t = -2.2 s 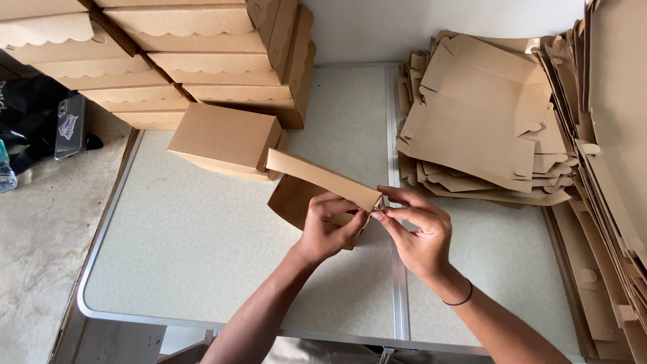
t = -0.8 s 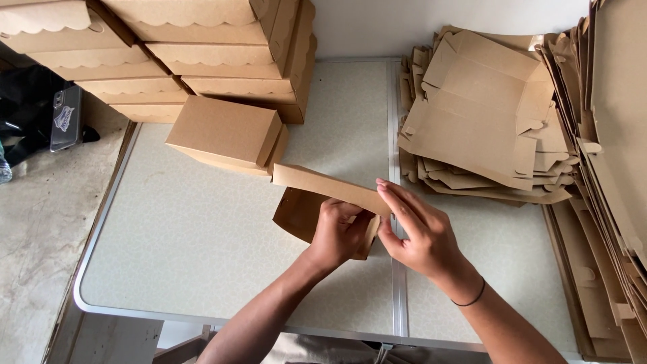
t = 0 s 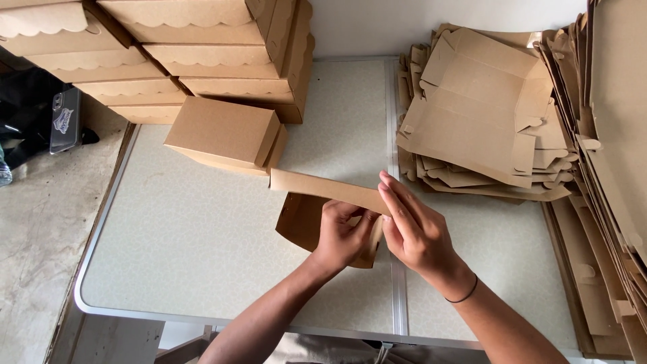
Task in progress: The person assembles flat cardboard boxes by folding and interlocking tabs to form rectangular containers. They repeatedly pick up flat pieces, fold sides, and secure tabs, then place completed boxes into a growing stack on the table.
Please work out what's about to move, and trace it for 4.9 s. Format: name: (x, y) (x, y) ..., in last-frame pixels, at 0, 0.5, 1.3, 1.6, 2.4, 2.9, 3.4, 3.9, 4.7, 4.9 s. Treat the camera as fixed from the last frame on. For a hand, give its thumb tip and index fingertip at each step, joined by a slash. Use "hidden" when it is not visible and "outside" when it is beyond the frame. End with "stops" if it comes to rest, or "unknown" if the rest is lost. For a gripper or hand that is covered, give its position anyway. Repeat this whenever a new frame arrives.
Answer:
folded kraft cardboard box: (328, 210) (326, 212) (364, 205) (356, 195) (356, 185) (354, 184) (352, 181) (358, 169) (356, 196) (356, 194)
left hand: (372, 208)/(380, 210) (364, 213)/(375, 206) (337, 182)/(342, 173) (317, 182)/(314, 160) (327, 210)/(315, 143) (328, 202)/(309, 137) (327, 194)/(305, 138) (330, 183)/(281, 126) (366, 243)/(352, 217) (370, 235)/(363, 216)
right hand: (390, 209)/(378, 186) (388, 207)/(375, 184) (428, 181)/(414, 157) (407, 189)/(398, 165) (398, 200)/(397, 168) (404, 195)/(401, 172) (395, 204)/(395, 177) (388, 207)/(399, 171) (388, 220)/(394, 193) (393, 218)/(399, 191)

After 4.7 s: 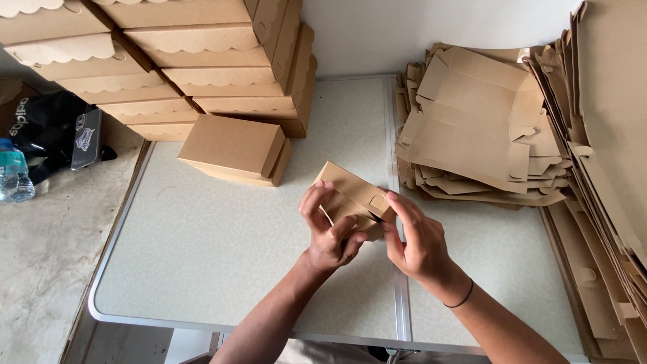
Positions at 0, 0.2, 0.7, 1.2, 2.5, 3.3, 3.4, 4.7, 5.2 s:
folded kraft cardboard box: (354, 199) (354, 198) (352, 197) (351, 198) (338, 198) (337, 186) (332, 180) (208, 148) (219, 131)
closed kraft cardboard box: (233, 147) (233, 147) (233, 147) (233, 147) (233, 147) (233, 147) (233, 147) (233, 147) (225, 168)
left hand: (364, 243)/(351, 219) (367, 235)/(361, 218) (370, 223)/(366, 215) (372, 222)/(367, 214) (345, 244)/(337, 205) (354, 206)/(286, 165) (312, 195)/(262, 162) (201, 161)/(159, 177) (223, 162)/(170, 161)
right hand: (384, 222)/(388, 196) (389, 220)/(393, 194) (390, 219)/(394, 193) (389, 216)/(393, 191) (350, 252)/(362, 208) (351, 236)/(375, 185) (374, 211)/(393, 162) (383, 202)/(381, 177) (373, 209)/(367, 187)

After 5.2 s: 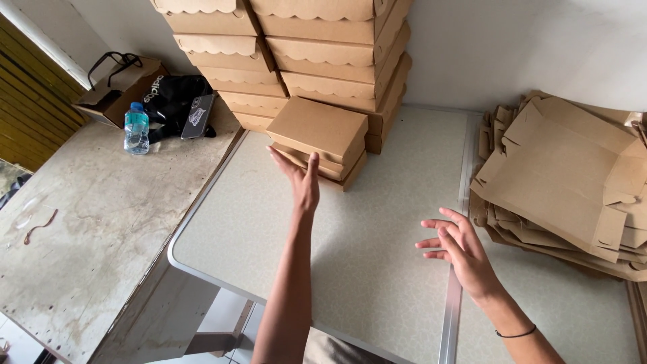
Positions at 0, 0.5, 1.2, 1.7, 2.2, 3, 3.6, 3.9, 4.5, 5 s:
die-cut cardboard box blank: (561, 174) (561, 174) (565, 163) (566, 159) (603, 175) outside (445, 238) (539, 225) (436, 225) (430, 230)
closed kraft cardboard box: (323, 178) (327, 171) (323, 165) stops
left hand: (317, 155)/(269, 146) (339, 154)/(293, 146) (387, 183)/(364, 159) (400, 192)/(396, 175) (398, 191)/(397, 172) (401, 190)/(403, 174) (393, 190)/(386, 167) (390, 173)/(389, 149) (384, 194)/(385, 152) (402, 196)/(396, 155)
right hand: (443, 232)/(439, 211) (446, 226)/(444, 205) (524, 217)/(525, 207) (539, 204)/(535, 201) outside outside (537, 279)/(568, 250) (604, 321)/(628, 324) (455, 315)/(477, 278) (479, 316)/(497, 288)

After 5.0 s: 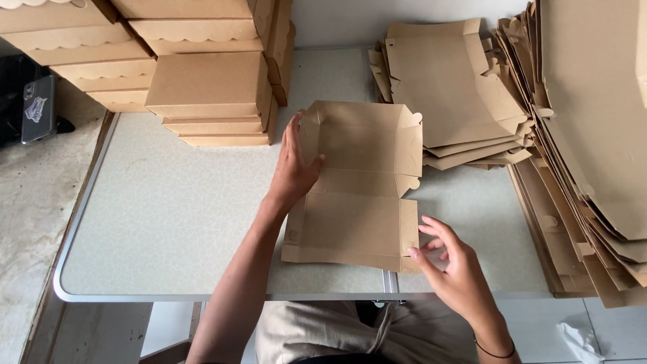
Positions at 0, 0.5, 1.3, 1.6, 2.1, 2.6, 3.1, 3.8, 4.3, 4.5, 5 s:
die-cut cardboard box blank: (354, 185) (359, 191) (434, 131) (378, 146) (355, 146) (350, 150) (341, 155) (342, 153) (346, 154) (347, 150) (363, 153)
left hand: (319, 158)/(301, 115) (312, 156)/(293, 105) (257, 123)/(278, 109) (332, 181)/(322, 152) (371, 183)/(374, 180) (366, 173)/(368, 168) (368, 179)/(370, 177) (371, 183)/(374, 181) (374, 192)/(375, 192) (374, 189)/(378, 190) (372, 178)/(376, 184)
right hand: (413, 251)/(422, 220) (464, 178)/(458, 139) (552, 136)/(514, 138) (407, 179)/(407, 180) (400, 187)/(403, 178) (395, 187)/(422, 180) (391, 186)/(381, 185) (393, 187)/(390, 183) (395, 187)/(393, 191) (404, 181)/(403, 179) (383, 206)/(383, 205)

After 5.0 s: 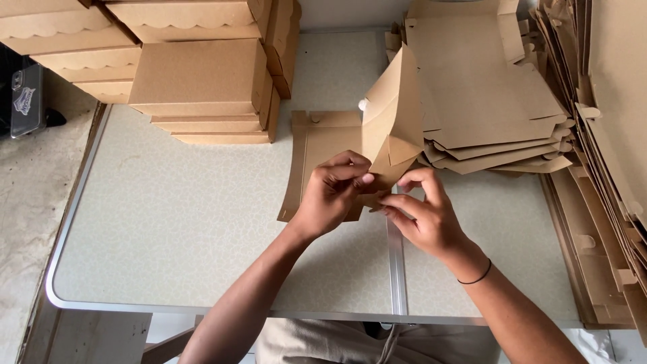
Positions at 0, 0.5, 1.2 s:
left hand: (372, 174)/(376, 181) (385, 184)/(385, 188) (389, 187)/(390, 194)
right hand: (384, 203)/(385, 202) (400, 185)/(408, 192) (404, 182)/(409, 179)

